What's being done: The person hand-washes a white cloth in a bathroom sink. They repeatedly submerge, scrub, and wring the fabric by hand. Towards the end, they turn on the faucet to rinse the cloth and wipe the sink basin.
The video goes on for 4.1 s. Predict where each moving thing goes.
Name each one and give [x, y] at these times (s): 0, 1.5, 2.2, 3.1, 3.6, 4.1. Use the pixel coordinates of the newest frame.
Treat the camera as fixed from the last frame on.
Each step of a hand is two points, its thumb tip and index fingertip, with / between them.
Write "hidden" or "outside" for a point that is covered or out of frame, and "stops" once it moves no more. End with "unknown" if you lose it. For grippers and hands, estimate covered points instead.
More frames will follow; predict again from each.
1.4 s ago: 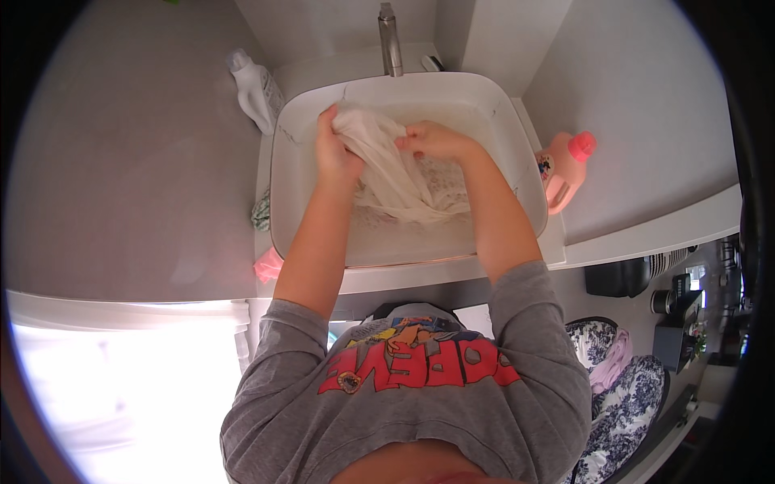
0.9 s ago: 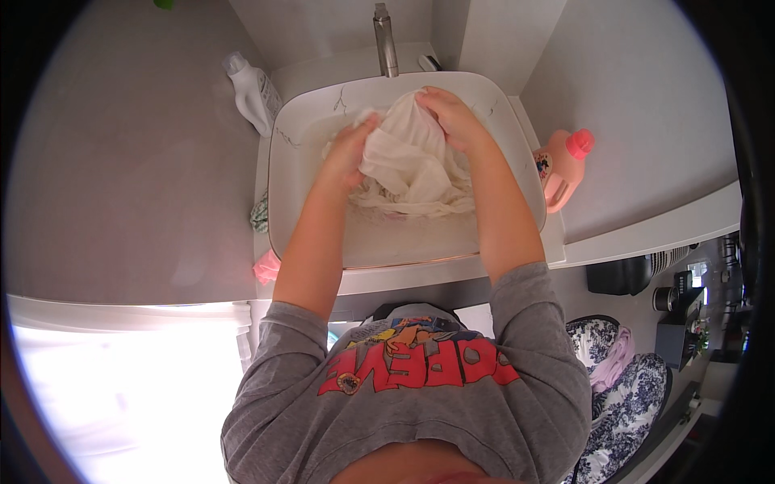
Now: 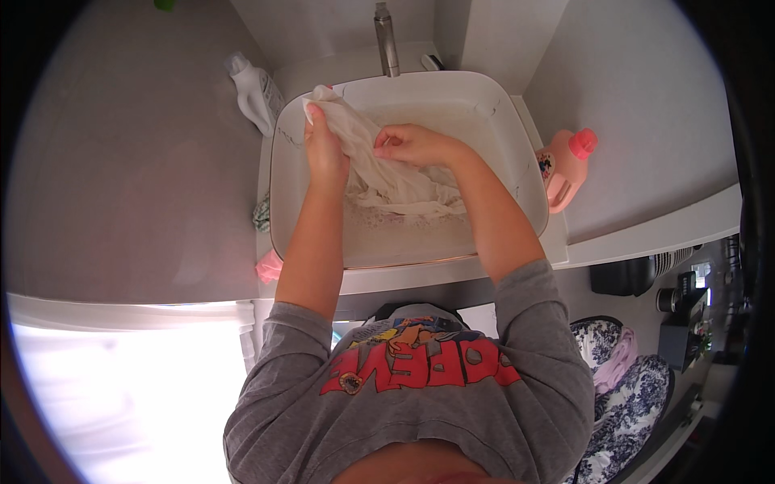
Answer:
white cloth: [385, 167] [408, 153] [395, 167] [395, 167] [414, 154] [394, 166]
left hand: [310, 105]/[328, 93] [399, 126]/[402, 130] [366, 116]/[384, 119] [320, 109]/[342, 110] [408, 143]/[404, 127] [361, 117]/[377, 115]
right hand: [379, 155]/[383, 151] [428, 85]/[417, 89] [371, 114]/[380, 126] [398, 148]/[409, 148] [423, 98]/[415, 105] [377, 120]/[391, 130]

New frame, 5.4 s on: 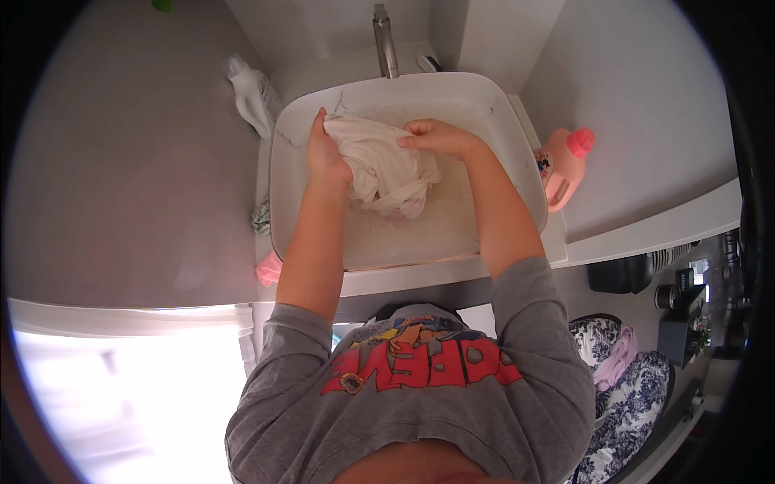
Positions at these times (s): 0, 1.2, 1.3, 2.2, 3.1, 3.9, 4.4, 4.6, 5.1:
white cloth: [385, 163] [394, 176] [394, 175] [389, 167] [395, 159] [385, 194] [389, 180] [387, 164] [382, 150]
left hand: [324, 107]/[352, 108] [369, 120]/[387, 126] [370, 120]/[388, 126] [345, 111]/[369, 116] [353, 112]/[364, 119] [360, 126]/[378, 127] [359, 123]/[374, 124] [337, 117]/[352, 124] [302, 112]/[333, 123]
right hand: [401, 138]/[409, 144] [368, 119]/[379, 130] [369, 121]/[378, 131] [397, 137]/[399, 141] [406, 121]/[404, 120] [351, 137]/[368, 139] [358, 129]/[372, 128] [391, 114]/[405, 121] [404, 105]/[396, 114]

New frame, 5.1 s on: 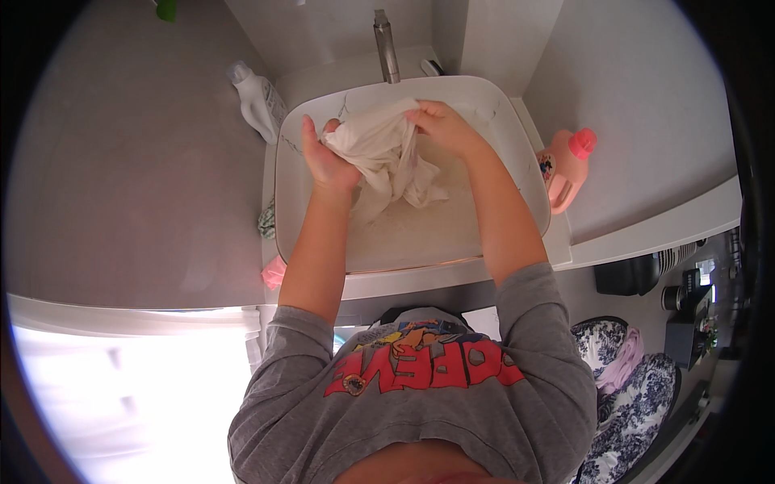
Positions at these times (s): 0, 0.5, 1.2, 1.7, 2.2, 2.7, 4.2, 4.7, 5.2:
white cloth: [385, 155] [405, 150] [412, 154] [401, 178] [395, 188] [377, 161] [399, 166] [397, 167] [400, 157]
left hand: [307, 118]/[336, 128] [369, 119]/[381, 117] [389, 122]/[395, 121] [372, 125]/[388, 127] [368, 129]/[383, 130] [305, 127]/[328, 113] [377, 122]/[372, 118] [348, 117]/[360, 113] [354, 117]/[367, 110]
right hand: [406, 110]/[399, 118] [426, 101]/[410, 97] [417, 93]/[414, 95] [374, 121]/[384, 126] [361, 134]/[372, 138] [409, 122]/[415, 136] [400, 109]/[394, 115] [407, 128]/[410, 132] [411, 93]/[398, 96]

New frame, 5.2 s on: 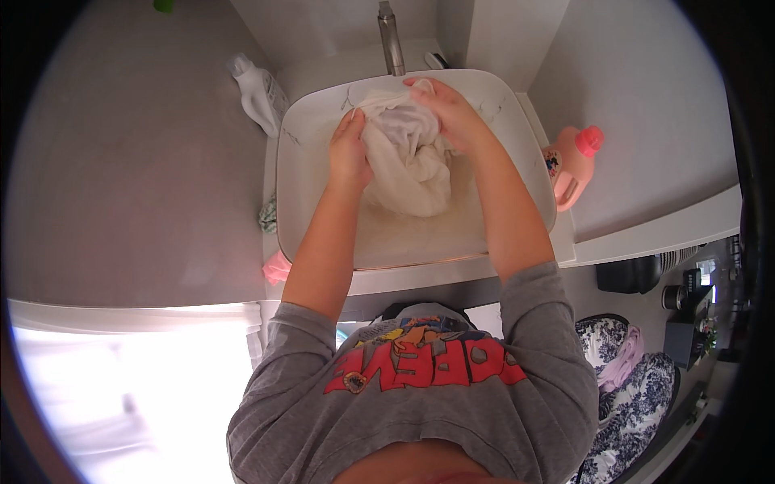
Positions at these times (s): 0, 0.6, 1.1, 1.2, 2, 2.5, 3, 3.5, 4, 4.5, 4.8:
white cloth: [406, 151] [408, 194] [410, 188] [408, 197] [403, 170] [412, 159] [408, 182] [396, 171] [391, 154] [420, 163] [401, 160]
left hand: [359, 110]/[372, 103] [360, 118]/[378, 125] [374, 119]/[387, 124] [369, 122]/[383, 126] [337, 106]/[363, 108] [371, 112]/[382, 121] [370, 116]/[389, 119] [321, 107]/[362, 106] [297, 106]/[341, 95] [400, 126]/[397, 128] [343, 106]/[369, 102]
right hand: [418, 86]/[404, 89] [360, 134]/[378, 137] [363, 125]/[377, 129] [356, 139]/[371, 141] [405, 117]/[408, 129] [417, 86]/[416, 103] [372, 114]/[386, 122] [426, 122]/[434, 131] [422, 108]/[414, 117] [419, 103]/[414, 108] [409, 138]/[415, 109]

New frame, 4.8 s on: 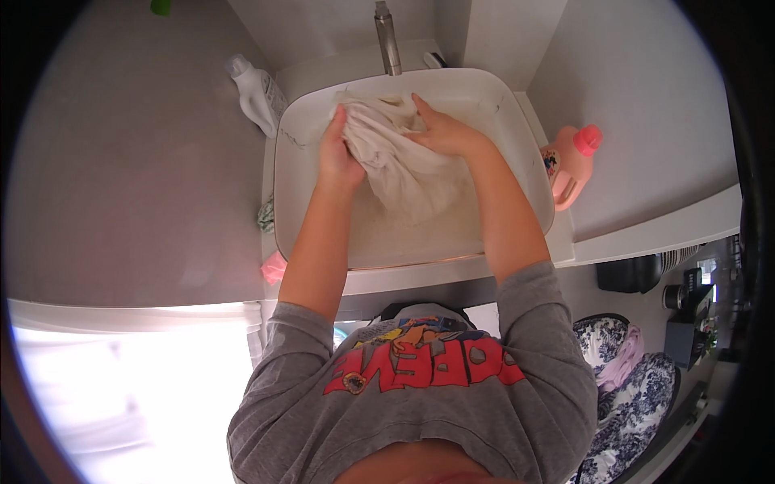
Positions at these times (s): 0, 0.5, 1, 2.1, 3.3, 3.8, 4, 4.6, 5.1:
white cloth: [396, 160] [382, 158] [415, 158] [407, 171] [397, 178] [396, 174] [399, 177] [403, 168] [401, 205]
left hand: [337, 107]/[363, 103] [323, 124]/[356, 107] [369, 131]/[384, 131] [379, 119]/[390, 118] [327, 107]/[351, 114] [359, 111]/[363, 112] [375, 119]/[379, 118] [369, 113]/[381, 116] [354, 118]/[377, 119]
right hand: [404, 138]/[409, 109] [405, 117]/[400, 123] [449, 67]/[438, 75] [412, 87]/[406, 93] [405, 119]/[403, 108] [403, 128]/[392, 109] [407, 105]/[396, 97] [423, 84]/[417, 92] [348, 143]/[362, 142]

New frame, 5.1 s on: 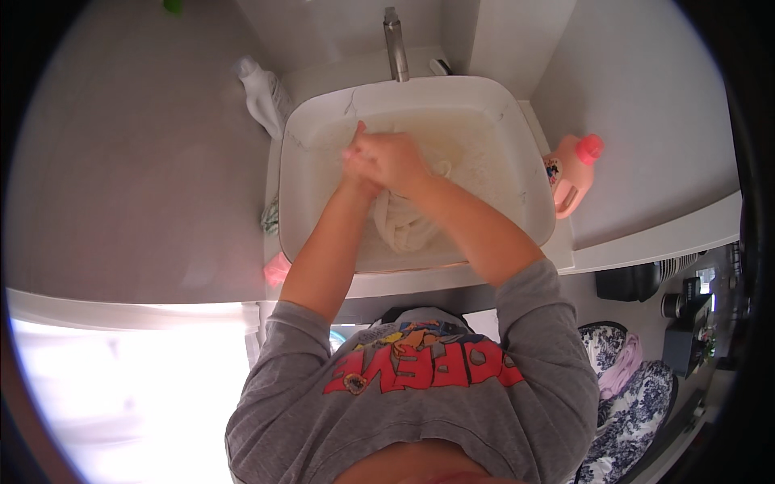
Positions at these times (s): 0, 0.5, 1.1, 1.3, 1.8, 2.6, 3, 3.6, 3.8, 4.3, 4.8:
white cloth: [407, 211] [408, 196] [414, 183] [407, 203] [403, 182] [398, 171] [415, 176] [416, 176] [414, 181] [414, 178] [416, 173]
left hand: [363, 123]/[385, 125] [365, 118]/[388, 121] [375, 115]/[391, 116] [364, 125]/[383, 124] [340, 126]/[355, 115] [318, 121]/[329, 112] [378, 127]/[347, 117] [393, 126]/[388, 117] [363, 114]/[369, 129] [347, 112]/[358, 132] [353, 112]/[368, 126]
right hand: [357, 147]/[371, 147] [383, 117]/[390, 128] [406, 107]/[408, 118] [369, 137]/[385, 141] [403, 133]/[408, 136] [409, 112]/[409, 122] [421, 98]/[415, 103] [424, 97]/[414, 102] [406, 131]/[408, 124] [427, 125]/[422, 124] [436, 100]/[430, 109]

